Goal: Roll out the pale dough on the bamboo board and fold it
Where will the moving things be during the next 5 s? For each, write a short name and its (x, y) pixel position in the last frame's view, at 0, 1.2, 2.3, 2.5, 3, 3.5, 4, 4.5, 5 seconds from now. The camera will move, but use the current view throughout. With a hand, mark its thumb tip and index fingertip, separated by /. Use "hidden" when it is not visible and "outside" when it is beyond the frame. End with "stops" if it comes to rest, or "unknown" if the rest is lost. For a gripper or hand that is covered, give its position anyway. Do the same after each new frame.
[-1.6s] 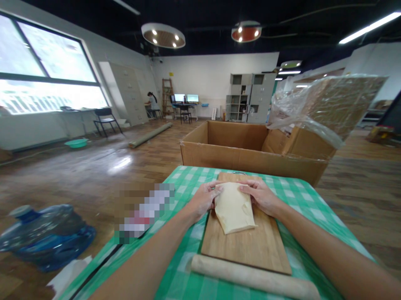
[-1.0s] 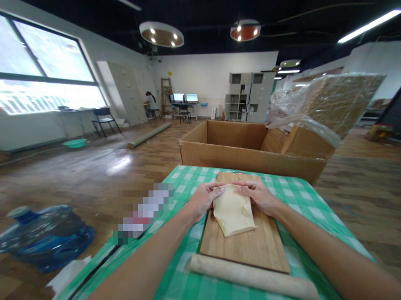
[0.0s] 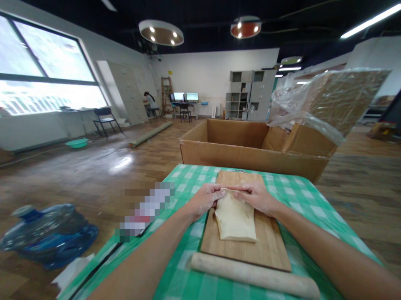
left hand: (230, 194)/(233, 193) (227, 194)/(230, 191) (233, 195)/(230, 193) (228, 192)/(225, 190) (231, 194)/(228, 195) (232, 193)/(228, 198) (233, 193)/(230, 201) (234, 197)/(231, 200) (234, 195)/(229, 205)
right hand: (234, 195)/(227, 188) (234, 198)/(225, 192) (233, 191)/(235, 199) (235, 190)/(232, 189) (233, 194)/(229, 189) (235, 194)/(230, 193) (235, 194)/(231, 194) (234, 190)/(236, 199) (233, 193)/(236, 200)

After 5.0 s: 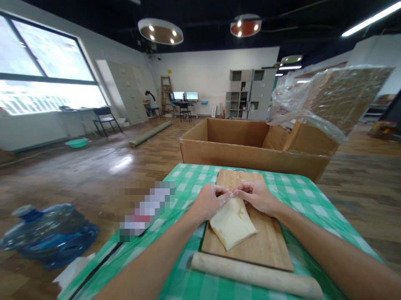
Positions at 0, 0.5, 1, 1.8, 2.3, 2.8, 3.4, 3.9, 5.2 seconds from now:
pale dough sheet: (232, 223) (233, 222) (235, 218) (237, 210) (234, 208) (234, 216) (228, 205) (232, 213) (226, 200)
left hand: (235, 194)/(229, 205) (234, 194)/(231, 203) (232, 194)/(231, 193) (230, 186)/(232, 189) (227, 184)/(227, 187) (234, 193)/(232, 193) (225, 183)/(222, 184) (232, 190)/(229, 189) (219, 178)/(220, 183)
right hand: (234, 192)/(237, 199) (234, 191)/(239, 199) (235, 191)/(242, 200) (236, 188)/(239, 195) (239, 186)/(240, 193) (234, 194)/(234, 198) (240, 184)/(244, 193) (235, 191)/(242, 199) (243, 187)/(243, 192)

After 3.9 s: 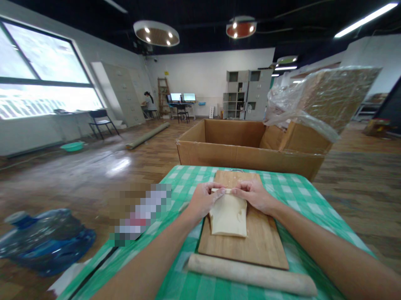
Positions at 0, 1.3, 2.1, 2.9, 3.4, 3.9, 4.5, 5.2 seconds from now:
pale dough sheet: (229, 213) (222, 201) (228, 197) (229, 194) (230, 193) (229, 193) (232, 197) (229, 209)
left hand: (229, 191)/(226, 190) (215, 179)/(217, 184) (218, 183)/(221, 184) (220, 191)/(220, 185) (223, 193)/(227, 181) (224, 195)/(222, 184) (223, 199)/(224, 185) (225, 184)/(226, 189)
right hand: (232, 191)/(239, 199) (238, 187)/(239, 193) (236, 183)/(238, 193) (236, 193)/(233, 186) (236, 194)/(230, 176) (235, 199)/(230, 178) (240, 179)/(235, 179) (233, 195)/(228, 196)

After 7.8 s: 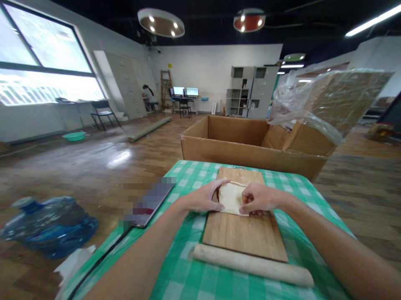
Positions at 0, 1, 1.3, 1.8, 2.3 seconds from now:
pale dough sheet: (231, 198) (231, 197) (232, 197) (236, 199) (235, 207)
left hand: (225, 211)/(230, 181) (223, 209)/(230, 184) (227, 213)/(231, 184) (230, 199)/(229, 177) (227, 186)/(226, 186)
right hand: (243, 214)/(249, 212) (232, 210)/(250, 210) (233, 210)/(251, 210) (246, 179)/(249, 187) (244, 194)/(242, 193)

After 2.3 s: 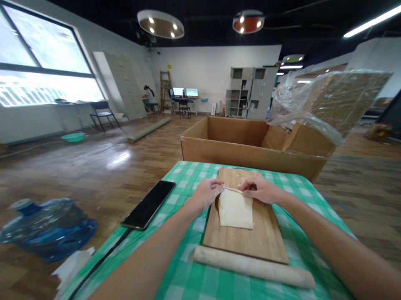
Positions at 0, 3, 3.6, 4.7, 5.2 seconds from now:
left hand: (227, 187)/(226, 187) (223, 192)/(225, 186) (223, 194)/(226, 181) (234, 189)/(232, 193) (231, 188)/(232, 189)
right hand: (245, 194)/(242, 193) (217, 161)/(221, 174) (237, 192)/(240, 198) (236, 189)/(238, 196) (237, 185)/(237, 192)

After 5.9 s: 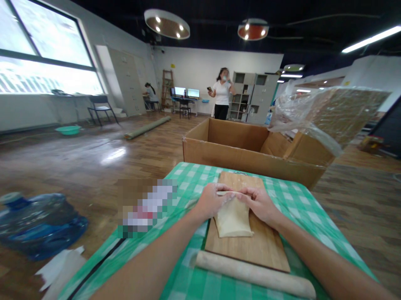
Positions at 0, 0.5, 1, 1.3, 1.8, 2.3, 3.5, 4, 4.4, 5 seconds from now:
pale dough sheet: (233, 216) (236, 217) (238, 216) (238, 218) (241, 215) (233, 207) (230, 208) (236, 215) (234, 219) (232, 217)
left hand: (235, 194)/(234, 195) (236, 195)/(235, 194) (237, 193)/(236, 194) (238, 193)/(236, 193) (237, 191)/(238, 194) (226, 183)/(226, 185) (231, 187)/(228, 189) (238, 192)/(235, 200) (238, 192)/(236, 198) (235, 191)/(234, 194)
right hand: (238, 195)/(237, 200) (237, 195)/(234, 197) (239, 193)/(236, 194) (239, 194)/(235, 195) (240, 194)/(237, 194) (243, 191)/(241, 192) (241, 193)/(240, 198) (241, 191)/(237, 201) (237, 197)/(238, 206) (236, 200)/(239, 208)

